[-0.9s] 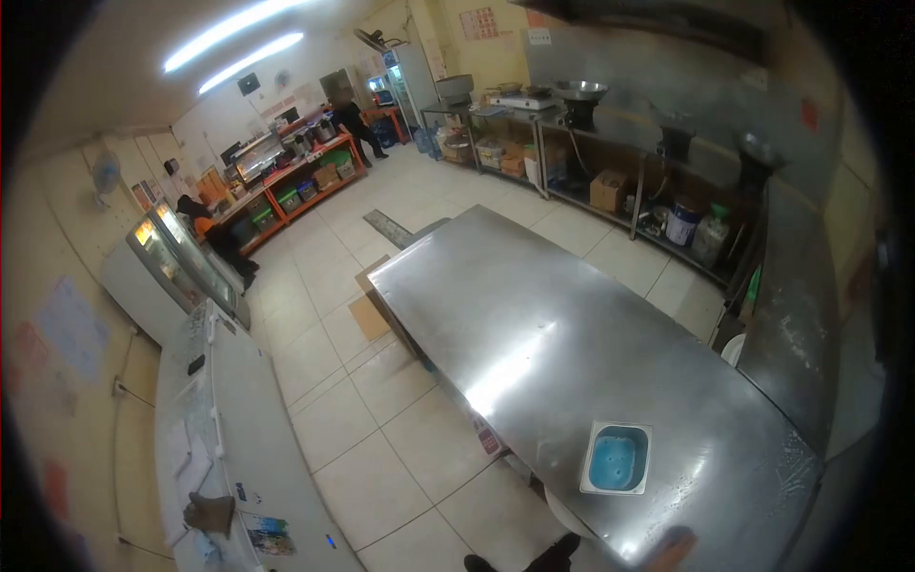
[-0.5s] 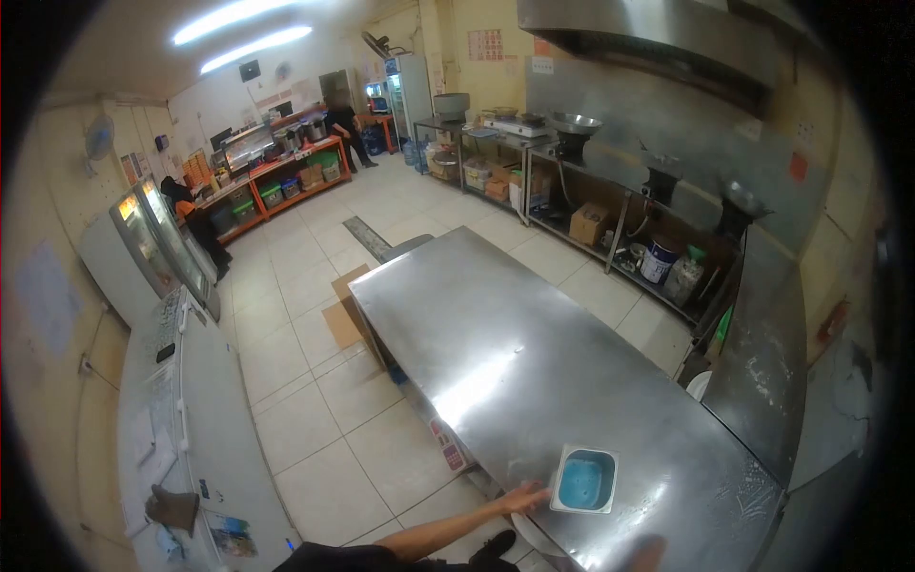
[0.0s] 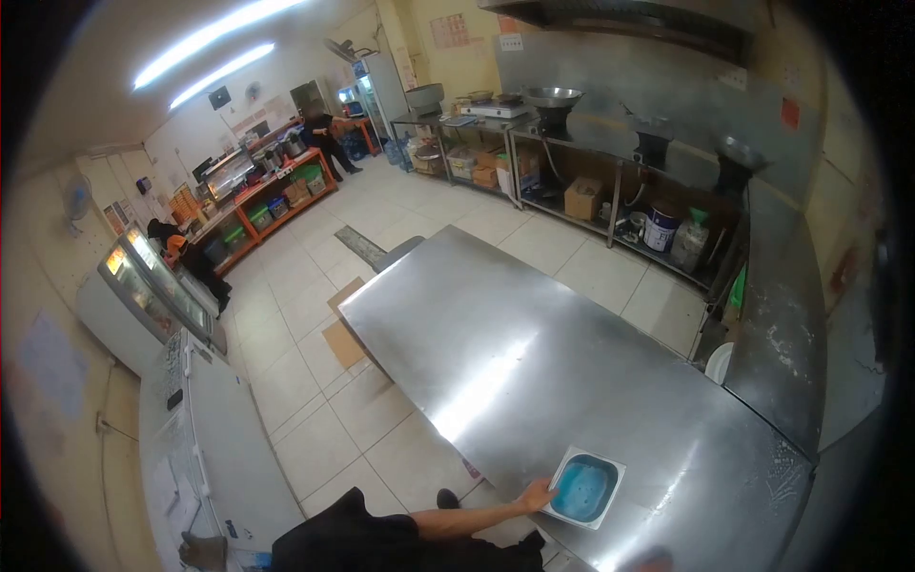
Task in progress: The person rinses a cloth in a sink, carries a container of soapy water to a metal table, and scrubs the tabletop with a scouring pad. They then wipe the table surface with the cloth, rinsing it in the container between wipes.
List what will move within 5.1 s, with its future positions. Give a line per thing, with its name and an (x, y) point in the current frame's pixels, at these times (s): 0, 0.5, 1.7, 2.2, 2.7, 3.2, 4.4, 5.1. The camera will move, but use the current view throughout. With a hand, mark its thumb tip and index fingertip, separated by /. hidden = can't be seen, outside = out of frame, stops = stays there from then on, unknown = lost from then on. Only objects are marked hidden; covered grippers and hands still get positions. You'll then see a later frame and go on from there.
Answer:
square steel container of blue soapy water: (583, 488) (526, 442) (541, 436) stops
dark scouring pad: hidden (620, 518) (643, 519) (624, 514) (675, 554) (664, 528) (539, 422) (674, 491)
left hand: (559, 486)/(560, 480) (501, 447)/(503, 443) (432, 529)/(429, 525) (447, 488)/(448, 483) (411, 556)/(409, 556) (436, 483)/(435, 479) (419, 558)/(418, 560) (415, 538)/(413, 538)
right hand: (655, 546)/(666, 549) (612, 515)/(623, 507) (632, 527)/(646, 519) (641, 505)/(646, 498) (656, 556)/(670, 547) (649, 525)/(665, 516) (528, 434)/(532, 411) (660, 494)/(673, 487)

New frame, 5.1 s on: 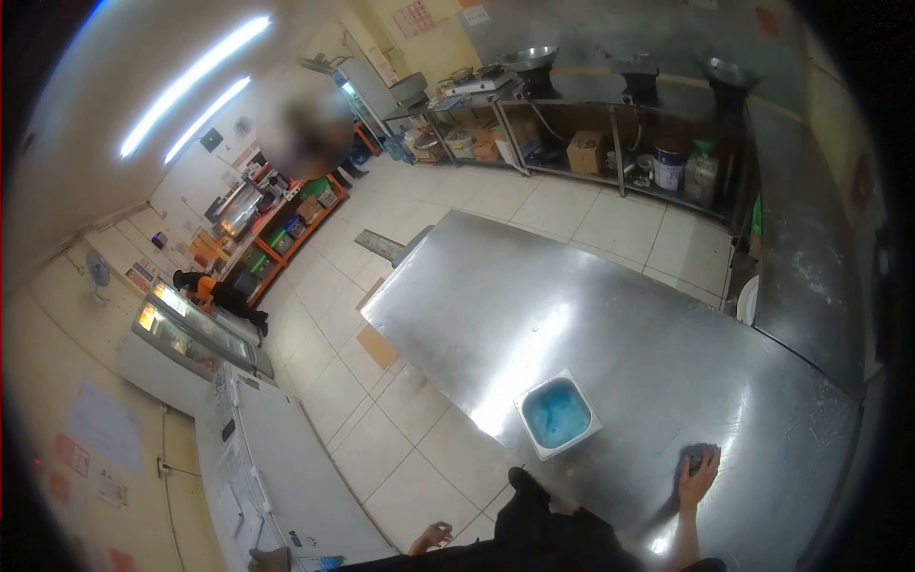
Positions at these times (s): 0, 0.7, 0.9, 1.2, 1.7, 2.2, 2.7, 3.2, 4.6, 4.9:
dark scouring pad: (699, 458) (719, 499) (688, 515) (684, 500) (713, 488) (712, 483) (681, 453) (677, 531) (565, 389) (606, 349)
left hand: (454, 524)/(454, 524) (456, 535)/(456, 533) (453, 529)/(454, 529) (467, 524)/(467, 524) (462, 536)/(462, 534) (461, 533)/(463, 531) (453, 524)/(454, 523) (475, 450)/(480, 445) (462, 365)/(443, 347) (459, 359)/(444, 346)
right hand: (684, 461)/(699, 453) (705, 499)/(720, 492) (684, 514)/(697, 504) (684, 500)/(699, 490) (702, 492)/(716, 479) (705, 487)/(721, 480) (689, 463)/(701, 455) (669, 527)/(686, 527) (586, 375)/(593, 366) (610, 349)/(618, 334)

